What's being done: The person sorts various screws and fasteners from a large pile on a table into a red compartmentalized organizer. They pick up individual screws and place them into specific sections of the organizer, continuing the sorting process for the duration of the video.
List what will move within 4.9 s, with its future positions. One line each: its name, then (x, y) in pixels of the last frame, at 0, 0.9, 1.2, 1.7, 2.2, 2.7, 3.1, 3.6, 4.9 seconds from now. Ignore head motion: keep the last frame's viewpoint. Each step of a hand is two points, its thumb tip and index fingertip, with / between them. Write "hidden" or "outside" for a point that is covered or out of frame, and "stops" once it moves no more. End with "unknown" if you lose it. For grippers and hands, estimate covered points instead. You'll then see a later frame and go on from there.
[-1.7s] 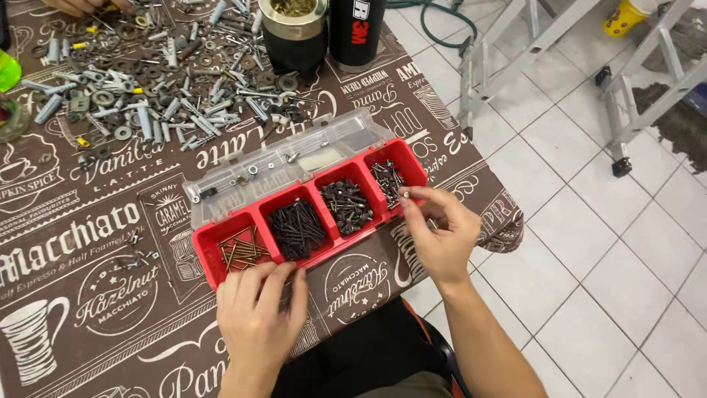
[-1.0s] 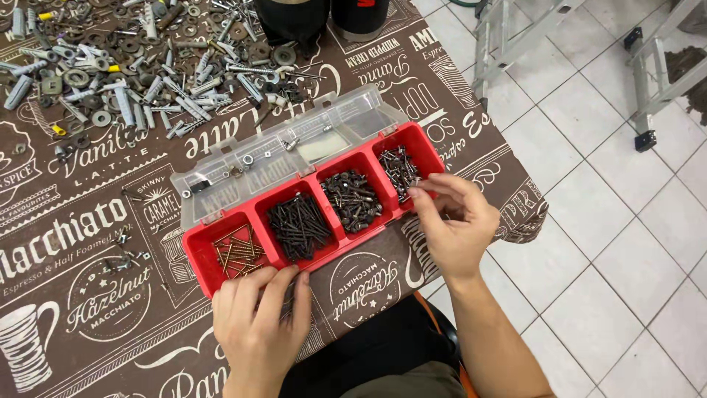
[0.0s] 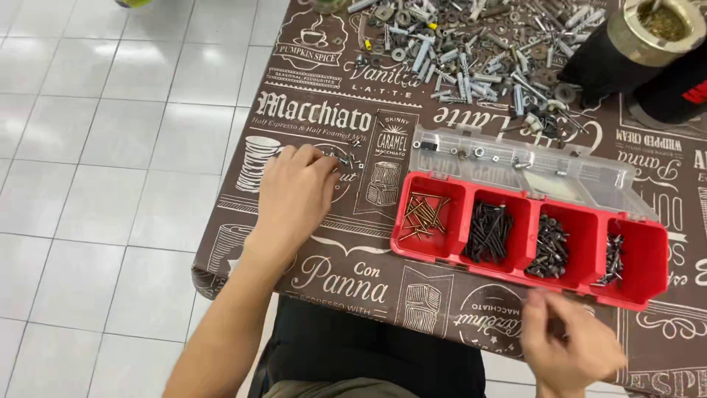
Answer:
silver round-head screw: hidden (411, 211) (526, 296) (547, 301) (584, 303) (582, 304) (581, 304) (576, 302) (616, 297)
left hand: (335, 179)/(333, 166) (401, 219)/(401, 216) (511, 292)/(505, 297) (534, 304)/(544, 297) (518, 301)/(538, 294) (528, 313)/(536, 304) (524, 309)/(535, 303) (525, 314)/(534, 306) (530, 314)/(535, 317)
right hand: (541, 296)/(541, 296) (528, 297)/(529, 299) (530, 321)/(534, 300) (544, 308)/(551, 301) (578, 306)/(591, 304) (581, 309)/(587, 306) (583, 311)/(584, 307) (575, 309)/(582, 308) (601, 303)/(631, 303)

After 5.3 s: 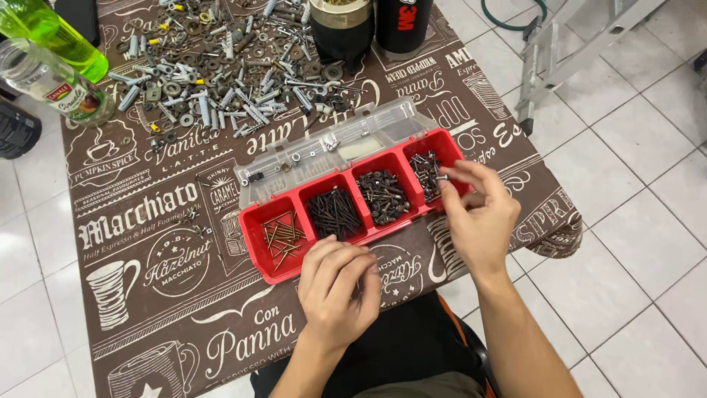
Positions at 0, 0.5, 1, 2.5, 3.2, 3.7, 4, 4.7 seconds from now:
short dark screw: hidden hidden hidden (315, 266) (316, 268) (309, 273) (309, 270) (337, 248)
left hand: (369, 264)/(375, 265) (312, 277)/(310, 271) (183, 271)/(180, 270) (301, 274)/(302, 268) (310, 273)/(307, 269) (298, 276)/(302, 273) (301, 277)/(302, 275) (304, 278)/(305, 275)
right hand: (445, 184)/(455, 170) (439, 195)/(436, 185) (303, 291)/(294, 295) (318, 287)/(317, 262) (325, 276)/(319, 261) (319, 282)/(314, 272) (319, 277)/(311, 269) (341, 257)/(337, 249)

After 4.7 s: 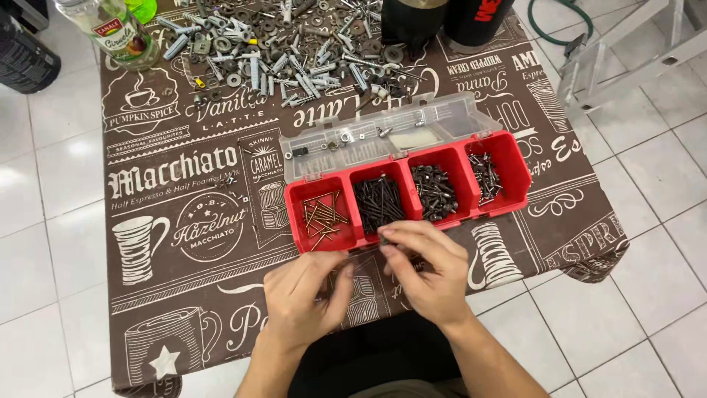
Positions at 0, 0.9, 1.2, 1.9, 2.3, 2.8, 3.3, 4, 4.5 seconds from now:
short dark screw: (383, 241) (470, 198) (493, 197) (491, 196) (499, 172) hidden hidden hidden hidden
small silver nut: (244, 199) (244, 199) (244, 199) (244, 199) (244, 199) (244, 199) (244, 199) (273, 175) (296, 155)
left hand: (347, 267)/(348, 264) (340, 263)/(340, 263) (338, 264)/(339, 262) (341, 262)/(344, 263) (341, 262)/(343, 263) (337, 258)/(340, 261) (238, 223)/(222, 220) (244, 204)/(244, 201) (288, 168)/(294, 165)
right hand: (387, 251)/(384, 242) (470, 210)/(479, 205) (495, 207)/(499, 203) (495, 206)/(499, 203) (504, 189)/(504, 181) (423, 233)/(417, 229) (395, 246)/(391, 247) stops

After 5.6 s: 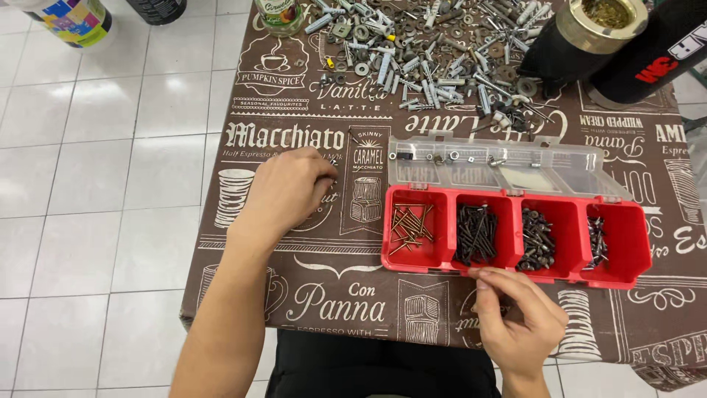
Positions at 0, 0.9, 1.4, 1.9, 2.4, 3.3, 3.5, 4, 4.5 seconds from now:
small silver screw: hidden (456, 273) (483, 273) (628, 262) hidden hidden hidden hidden hidden
small silver screw: hidden hidden hidden hidden hidden hidden hidden (400, 187) (430, 245)
left hand: (328, 182)/(334, 181) (454, 270)/(457, 270) (456, 259)/(457, 251) (418, 215)/(414, 215) (420, 216)/(414, 215) (359, 181)/(356, 176) (356, 180)/(354, 175) (398, 198)/(401, 180) (426, 246)/(440, 227)
right hand: (483, 279)/(482, 279) (456, 278)/(469, 272) (486, 280)/(488, 273) (631, 268)/(635, 268) (640, 262)/(642, 260) (462, 274)/(461, 270) (463, 275)/(462, 271) (466, 274)/(465, 272) (433, 260)/(438, 246)

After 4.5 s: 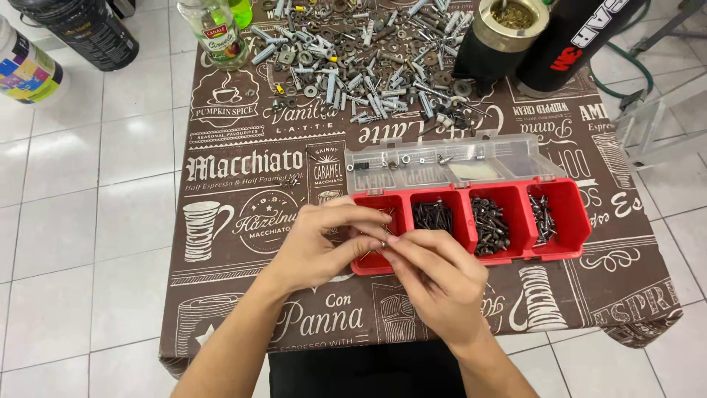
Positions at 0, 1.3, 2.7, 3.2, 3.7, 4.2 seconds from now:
small silver screw: (384, 243) (557, 215) hidden hidden hidden hidden
small silver screw: hidden hidden hidden (454, 273) (519, 273) hidden
left hand: (382, 245)/(391, 225) (346, 202)/(359, 196) (336, 201)/(337, 197) (449, 282)/(444, 276) (377, 269)/(377, 263) (300, 245)/(296, 234)
right hand: (390, 256)/(390, 243) (565, 235)/(567, 222) (436, 264)/(449, 252) (460, 280)/(457, 275) (519, 279)/(519, 279) (573, 237)/(573, 233)

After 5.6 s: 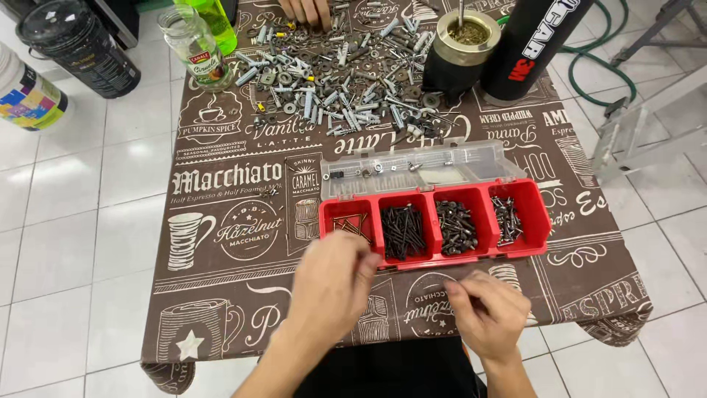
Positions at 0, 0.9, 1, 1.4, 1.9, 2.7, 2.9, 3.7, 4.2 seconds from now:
small silver screw: hidden (442, 279) (438, 278) (460, 280) (504, 264) hidden hidden hidden hidden
left hand: (378, 262)/(368, 261) (439, 307)/(440, 285) (440, 303)/(436, 282) (433, 289)/(426, 272) (435, 279)/(425, 268) (356, 273)/(349, 264) (300, 253)/(285, 242) (294, 237)/(287, 229) (287, 242)/(280, 241)
right hand: (448, 289)/(457, 301) (448, 289)/(446, 282) (448, 289)/(442, 281) (460, 284)/(464, 282) (507, 269)/(503, 264) (512, 254)/(510, 254) (510, 257)/(509, 257) (425, 278)/(426, 275) (415, 283)/(414, 280)

